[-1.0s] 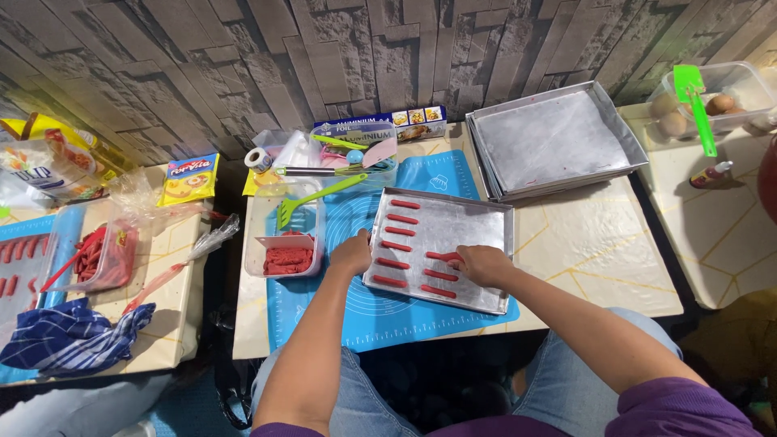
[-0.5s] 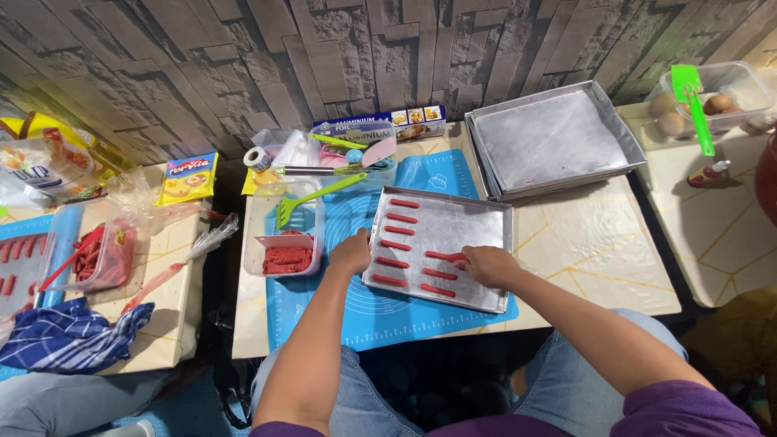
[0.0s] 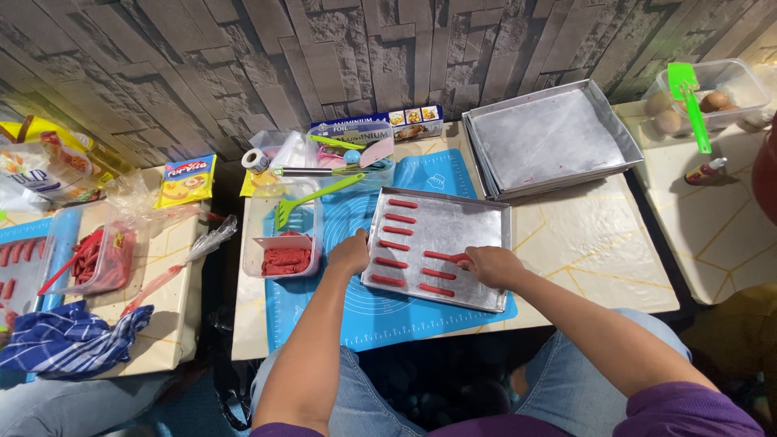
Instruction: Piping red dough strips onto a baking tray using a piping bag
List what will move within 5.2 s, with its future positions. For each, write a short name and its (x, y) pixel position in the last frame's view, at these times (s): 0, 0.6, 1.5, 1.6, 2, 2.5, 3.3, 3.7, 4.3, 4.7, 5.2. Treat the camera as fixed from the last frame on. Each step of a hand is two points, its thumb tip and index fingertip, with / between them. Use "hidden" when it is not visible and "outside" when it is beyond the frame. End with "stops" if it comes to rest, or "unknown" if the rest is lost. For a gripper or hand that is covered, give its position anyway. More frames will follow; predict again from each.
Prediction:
piping bag of red dough: (464, 260) (468, 259) (472, 259) (475, 259) (472, 244) (465, 240) (442, 239) (440, 239) (441, 239) (444, 241) (450, 242)
right hand: (466, 263)/(472, 264) (469, 263)/(476, 264) (470, 264)/(484, 265) (470, 265)/(486, 264) (470, 255)/(478, 245) (465, 250)/(471, 240) (434, 242)/(453, 244) (435, 243)/(454, 244) (437, 245)/(456, 247) (442, 244)/(458, 247) (451, 245)/(463, 248)

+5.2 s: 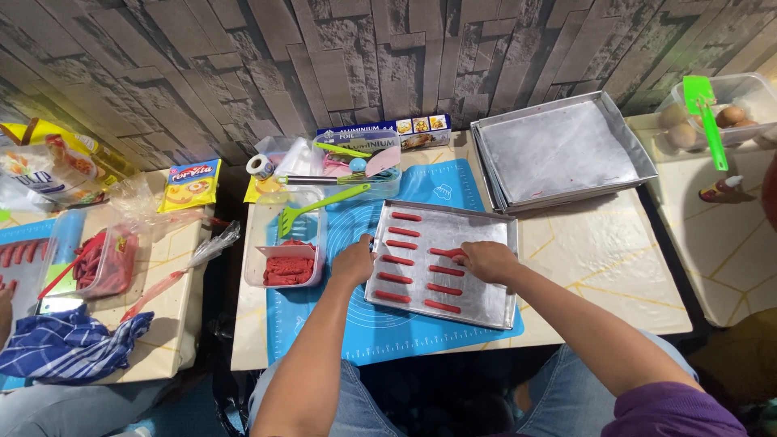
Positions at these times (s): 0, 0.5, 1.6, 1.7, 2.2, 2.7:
piping bag of red dough: (456, 254) (465, 256) (476, 257) (477, 256) (488, 254) (471, 236)
right hand: (458, 258)/(470, 260) (470, 260)/(476, 262) (480, 261)/(487, 264) (478, 261)/(487, 264) (484, 264)/(497, 260) (471, 245)/(478, 236)

